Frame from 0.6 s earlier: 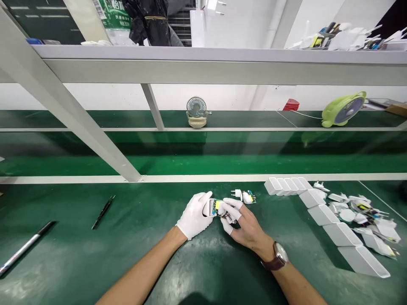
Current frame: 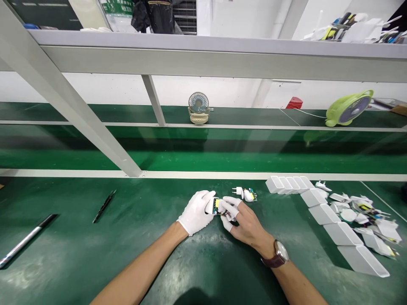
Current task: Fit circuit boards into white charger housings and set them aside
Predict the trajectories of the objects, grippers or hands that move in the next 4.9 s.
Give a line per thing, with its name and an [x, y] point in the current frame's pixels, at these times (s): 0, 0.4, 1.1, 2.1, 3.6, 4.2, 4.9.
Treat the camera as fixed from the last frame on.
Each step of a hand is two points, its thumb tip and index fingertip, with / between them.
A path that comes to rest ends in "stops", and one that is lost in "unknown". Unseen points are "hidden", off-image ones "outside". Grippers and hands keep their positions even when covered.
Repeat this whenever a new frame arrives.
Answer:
circuit board with white plug: [219, 206] [219, 206] [218, 208] [206, 198] [209, 198] [215, 205] [217, 192]
left hand: [211, 210]/[215, 193] [212, 210]/[215, 194] [215, 215]/[219, 202] [211, 204]/[210, 191] [207, 199]/[205, 188] [216, 217]/[213, 195] [215, 216]/[212, 195]
right hand: [228, 216]/[221, 202] [228, 216]/[221, 202] [224, 218]/[223, 200] [220, 218]/[212, 207] [216, 211]/[213, 200] [220, 203]/[211, 205] [220, 206]/[220, 196]

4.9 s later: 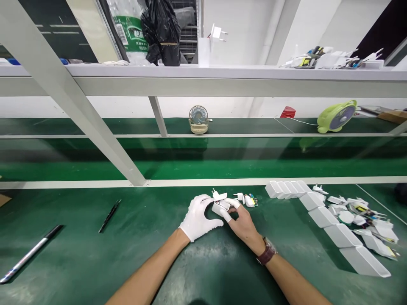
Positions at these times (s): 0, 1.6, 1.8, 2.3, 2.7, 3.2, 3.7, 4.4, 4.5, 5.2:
white charger housing: [220, 208] hidden [216, 192] [199, 212] [203, 218] [205, 221] [203, 220] [206, 221] stops
circuit board with white plug: [219, 197] hidden [216, 187] [200, 208] [203, 214] [205, 218] [204, 216] [206, 217] stops
black tweezers: [110, 216] [201, 202] [216, 191] [232, 203] [232, 214] [227, 230] [228, 232] stops
right hand: [223, 211]/[223, 201] [235, 215]/[232, 208] [244, 201]/[245, 199] [241, 203]/[239, 197] [229, 217]/[228, 211] [221, 235]/[218, 227] [223, 236]/[220, 226] [222, 235]/[217, 227] stops

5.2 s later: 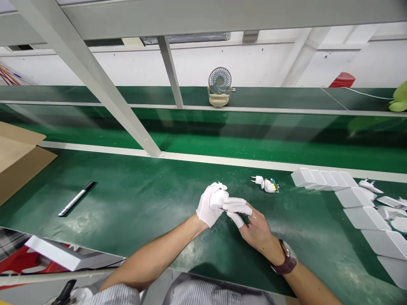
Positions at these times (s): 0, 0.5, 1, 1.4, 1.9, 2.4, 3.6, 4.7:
white charger housing: [218, 201] [218, 199] [212, 190] [210, 185] [216, 186] [233, 199] [227, 202] [225, 207]
circuit board with white plug: [219, 195] [217, 191] [212, 185] [210, 182] [216, 181] [234, 193] [224, 198] [227, 203]
black tweezers: [237, 212] [240, 209] [255, 197] [253, 197] [259, 196] hidden [134, 172] [135, 173]
left hand: [220, 186]/[222, 189] [221, 189]/[222, 192] [208, 174]/[217, 181] [201, 173]/[215, 181] [226, 187]/[221, 181] [227, 194]/[227, 190] [133, 174]/[133, 172] [133, 177]/[134, 173]
right hand: [232, 216]/[227, 209] [232, 214]/[225, 209] [247, 199]/[246, 193] [244, 200]/[244, 193] [249, 197]/[248, 190] [248, 210]/[249, 197] [226, 207]/[234, 185] [229, 210]/[226, 195]

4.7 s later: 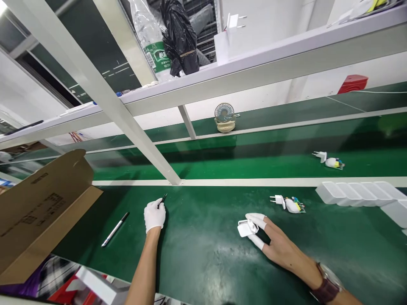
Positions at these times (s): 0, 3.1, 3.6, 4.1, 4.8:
white charger housing: [247, 229] [217, 150] stops
circuit board with white plug: [248, 225] [137, 163] stops
circuit board with white plug: hidden outside outside [360, 147] [318, 229]
left hand: [162, 203]/[162, 200] [347, 186]/[338, 182] [316, 160]/[319, 149] [327, 156]/[313, 156] [325, 216]/[324, 208]

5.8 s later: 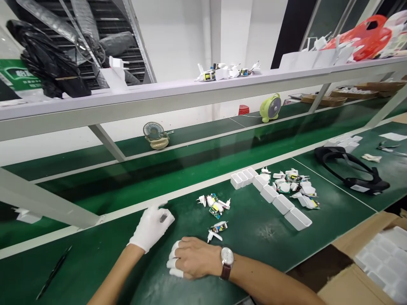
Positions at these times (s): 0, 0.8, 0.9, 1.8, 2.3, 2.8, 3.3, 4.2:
white charger housing: hidden [171, 225] [172, 225] [174, 226] [174, 226] [177, 233] [178, 236] [177, 238]
circuit board with white plug: [218, 228] [196, 246] [189, 246] [193, 257] [185, 235] [181, 227] [179, 233] [177, 235]
right hand: [174, 276]/[180, 266] [200, 232]/[196, 234] [194, 228]/[189, 226] [203, 261]/[185, 244] [195, 241]/[180, 226] [191, 234]/[182, 219] [190, 240]/[179, 221] [188, 242]/[177, 224]

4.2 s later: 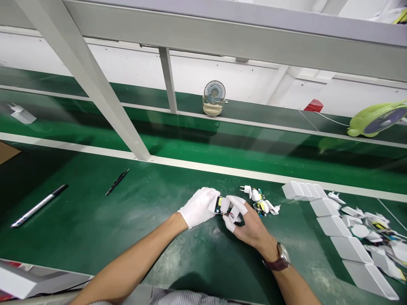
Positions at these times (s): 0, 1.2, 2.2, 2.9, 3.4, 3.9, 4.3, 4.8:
circuit board with white plug: [222, 205] [222, 205] [208, 194] [210, 198] [209, 195] [217, 201] [219, 203] [220, 192]
right hand: [230, 217]/[229, 197] [223, 219]/[227, 195] [223, 215]/[216, 204] [220, 214]/[212, 205] [219, 213]/[213, 201] [227, 200]/[216, 201] [225, 201]/[214, 203] [222, 206]/[222, 196]

